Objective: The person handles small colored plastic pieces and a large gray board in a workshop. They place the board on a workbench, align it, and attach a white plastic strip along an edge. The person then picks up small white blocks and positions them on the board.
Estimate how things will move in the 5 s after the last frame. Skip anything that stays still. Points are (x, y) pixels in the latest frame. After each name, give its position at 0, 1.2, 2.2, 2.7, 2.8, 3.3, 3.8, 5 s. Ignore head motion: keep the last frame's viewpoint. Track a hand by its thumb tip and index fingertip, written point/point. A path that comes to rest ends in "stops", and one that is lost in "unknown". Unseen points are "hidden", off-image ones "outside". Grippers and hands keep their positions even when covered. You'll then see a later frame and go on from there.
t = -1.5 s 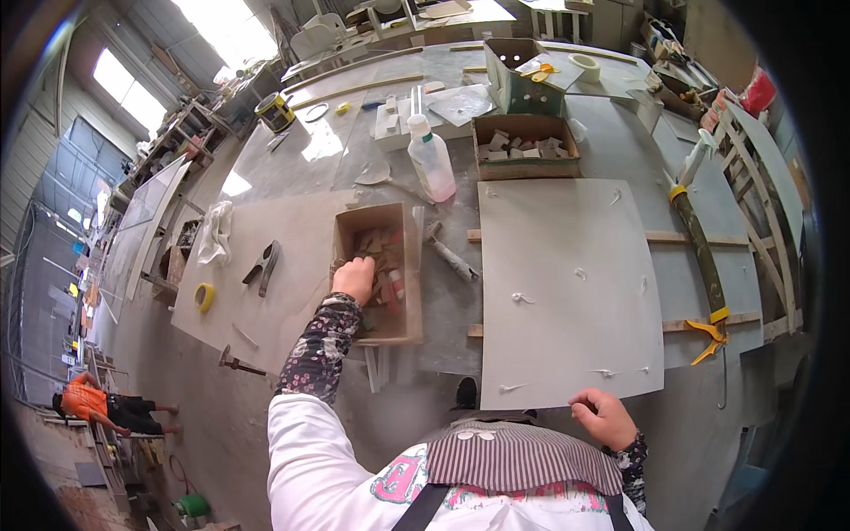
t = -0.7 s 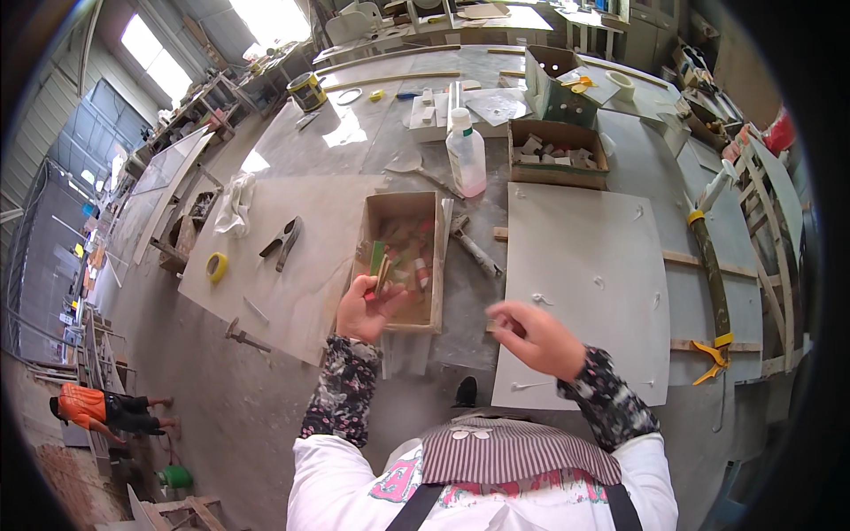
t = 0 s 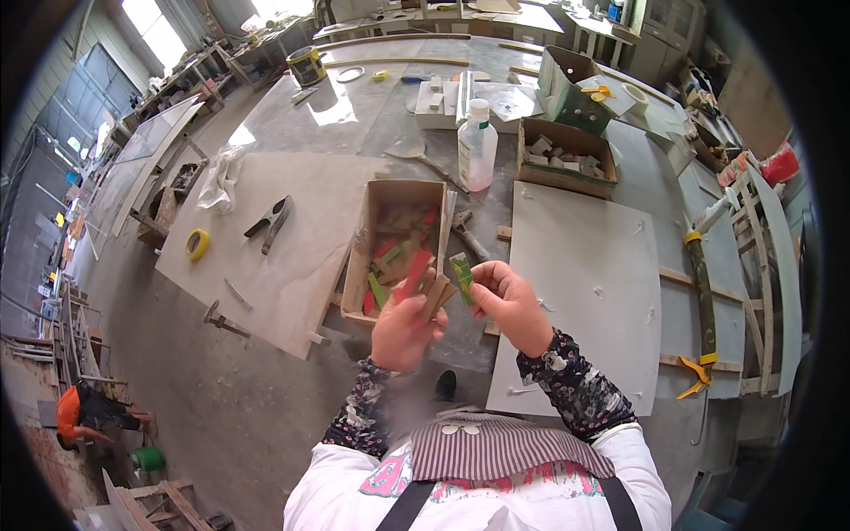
bunch of small colored strips: (426, 288) (446, 300) (459, 356) (499, 385) (507, 389) (508, 401) (515, 403) (490, 358)
red strip: (416, 272) (456, 268) (531, 368) (530, 378) stops
tan strip: hidden hidden (470, 343) (510, 380) (517, 386) (593, 379) (636, 385) hidden
green strip: (462, 277) (445, 307) (449, 368) (482, 372) (491, 376) (500, 403) (505, 408) (476, 351)
left hand: (419, 298)/(427, 272) (428, 292)/(454, 285) (453, 340)/(471, 334) (502, 375)/(507, 374) (510, 379)/(516, 378) (514, 380)/(526, 383) (519, 384)/(531, 389) (493, 357)/(496, 346)
right hand: (472, 287)/(466, 278) (443, 319)/(436, 299) (548, 373)/(548, 373) (545, 387)/(549, 378) (546, 389)/(547, 377) (610, 393)/(612, 388) (642, 399)/(646, 398) (547, 204)/(550, 207)

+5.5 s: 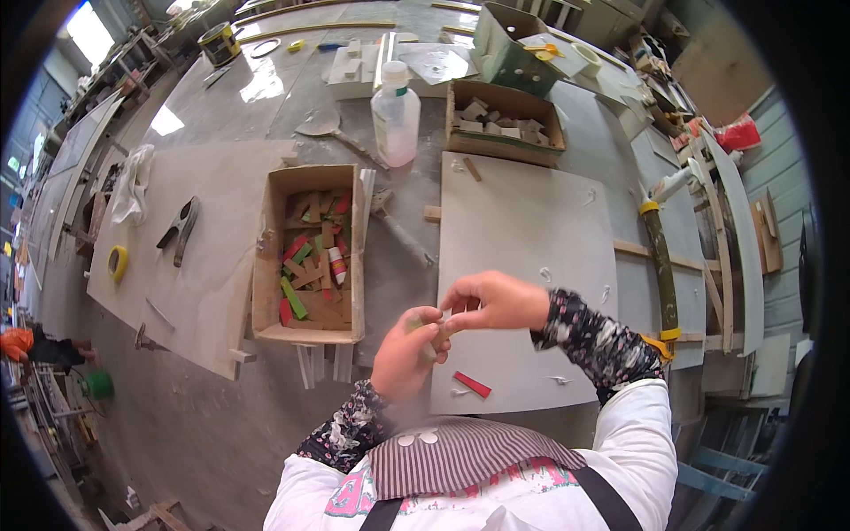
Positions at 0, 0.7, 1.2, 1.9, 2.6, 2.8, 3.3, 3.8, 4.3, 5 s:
open cardboard box of colored strips: (312, 254) (312, 254) (312, 254) (312, 254) (317, 238) (293, 208) (229, 215) (288, 224) hidden hidden
bunch of small colored strips: (433, 329) (459, 323) (441, 317) (290, 278) hidden hidden hidden hidden hidden hidden
brown strip: hidden (480, 317) (474, 315) (577, 191) (583, 188) (583, 188) (583, 188) (583, 188) (583, 188) hidden
green strip: (425, 343) (446, 322) (431, 315) hidden hidden hidden hidden hidden hidden hidden
left hand: (432, 327)/(436, 314) (467, 327)/(468, 313) (452, 321)/(455, 305) (291, 283)/(288, 267) (299, 319)/(304, 315) (269, 290)/(275, 282) (216, 281)/(212, 263) (393, 318)/(396, 310) (577, 302)/(584, 299) (693, 351)/(694, 352)
right hand: (454, 320)/(452, 310) (495, 317)/(495, 309) (504, 298)/(501, 287) (582, 189)/(588, 202) (614, 292)/(615, 296) (614, 313)/(614, 315) (591, 344)/(592, 344) (598, 388)/(595, 384) (576, 413)/(573, 408) (639, 428)/(637, 427)

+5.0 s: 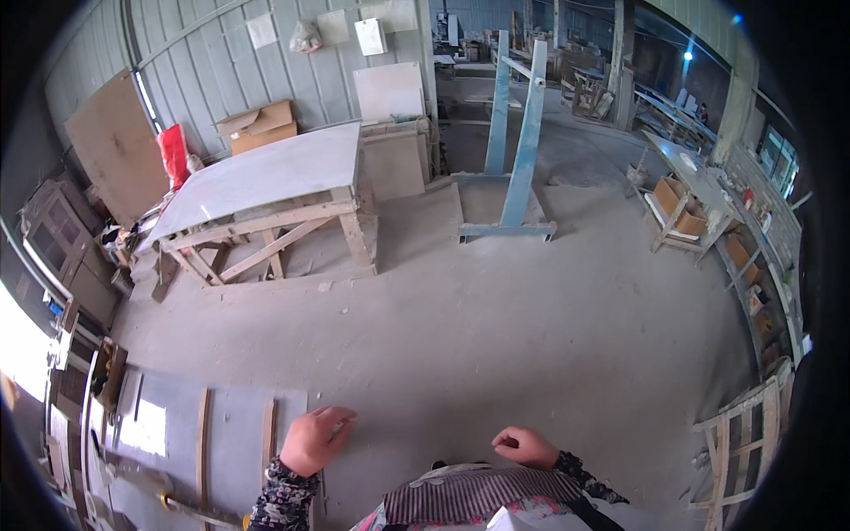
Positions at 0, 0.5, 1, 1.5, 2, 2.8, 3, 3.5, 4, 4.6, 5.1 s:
large gray square board: (393, 167) (393, 167) (393, 167) (393, 167) (393, 167) (389, 170) (391, 174) (394, 201) (409, 194) (428, 175) (462, 220)
left hand: (349, 425)/(351, 416) (407, 272)/(407, 269) (395, 207)/(394, 209) (398, 159)/(397, 157) (377, 179)/(375, 183) (357, 169)/(354, 177) (357, 176)/(352, 182) (359, 204)/(353, 210) (384, 192)/(381, 198) (426, 167)/(429, 164) (510, 203)/(514, 197)
right hand: (497, 449)/(496, 445) (499, 278)/(500, 279) (435, 202)/(438, 204) (437, 153)/(437, 155) (416, 151)/(417, 154) (420, 159)/(419, 162) (420, 162)/(420, 165) (426, 191)/(426, 196) (444, 185)/(451, 189) (436, 163)/(443, 160) (423, 205)/(416, 207)

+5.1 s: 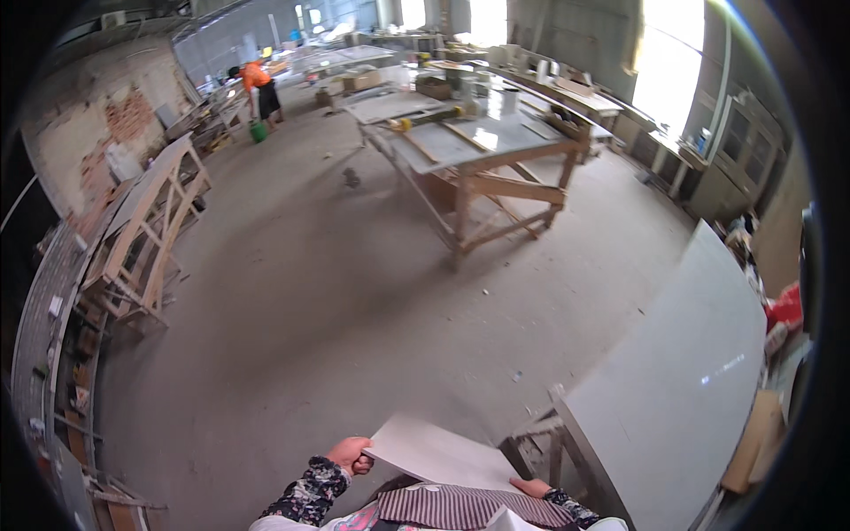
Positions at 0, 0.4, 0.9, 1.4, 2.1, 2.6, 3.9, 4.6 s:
large gray square board: (445, 454) (337, 320) (279, 231) (265, 175) (326, 132) (371, 126) (401, 124) (401, 126)
left hand: (373, 443)/(367, 451) (259, 404)/(264, 401) (231, 305)/(241, 306) (217, 238)/(225, 236) (266, 153)/(271, 156) (333, 121)/(336, 125) (373, 113)/(374, 117) (348, 128)/(356, 124)
right hand: (511, 481)/(522, 490) (438, 320)/(446, 325) (361, 225)/(365, 222) (329, 176)/(333, 178) (351, 156)/(350, 161) (370, 147)/(371, 151) (402, 139)/(404, 145) (374, 155)/(386, 154)

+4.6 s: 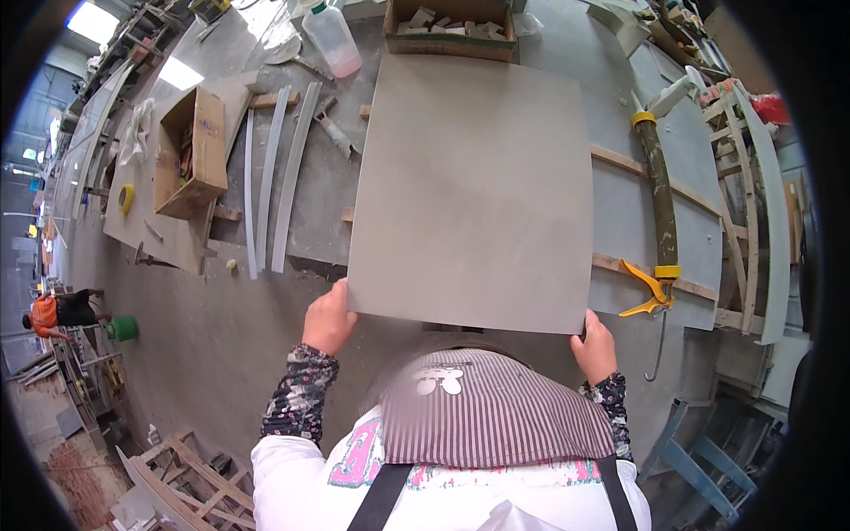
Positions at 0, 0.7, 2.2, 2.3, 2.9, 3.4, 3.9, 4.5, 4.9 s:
left hand: (352, 309)/(347, 282) (348, 305)/(343, 291) (342, 302)/(334, 290) (342, 303)/(334, 291) (354, 301)/(340, 275) (349, 267)/(342, 258) (342, 280)/(331, 288) (345, 302)/(330, 288) (343, 300)/(331, 288)
right hand: (573, 335)/(583, 309) (574, 331)/(581, 321) (569, 331)/(576, 327) (569, 331)/(575, 328) (568, 329)/(573, 325) (574, 304)/(583, 289) (565, 314)/(572, 315) (556, 332)/(567, 328) (567, 329)/(572, 328)

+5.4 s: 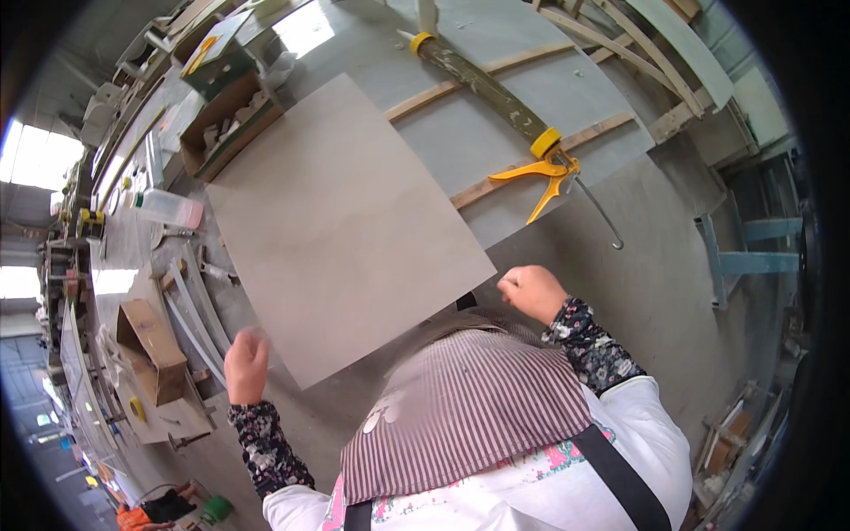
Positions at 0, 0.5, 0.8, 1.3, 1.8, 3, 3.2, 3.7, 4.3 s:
left hand: (263, 342)/(258, 333) (280, 151)/(263, 141) (287, 112)/(275, 117) (292, 96)/(281, 105) (296, 97)/(286, 108) (275, 379)/(274, 379) (273, 383)/(270, 383) (273, 386)/(270, 388) (254, 332)/(253, 336)
right hand: (502, 285)/(507, 292) (462, 305)/(467, 316) (455, 308)/(466, 320) (457, 304)/(462, 319) (456, 301)/(467, 317) (477, 290)/(485, 271) (476, 294)/(484, 275) (477, 295)/(489, 284) (451, 257)/(458, 229)

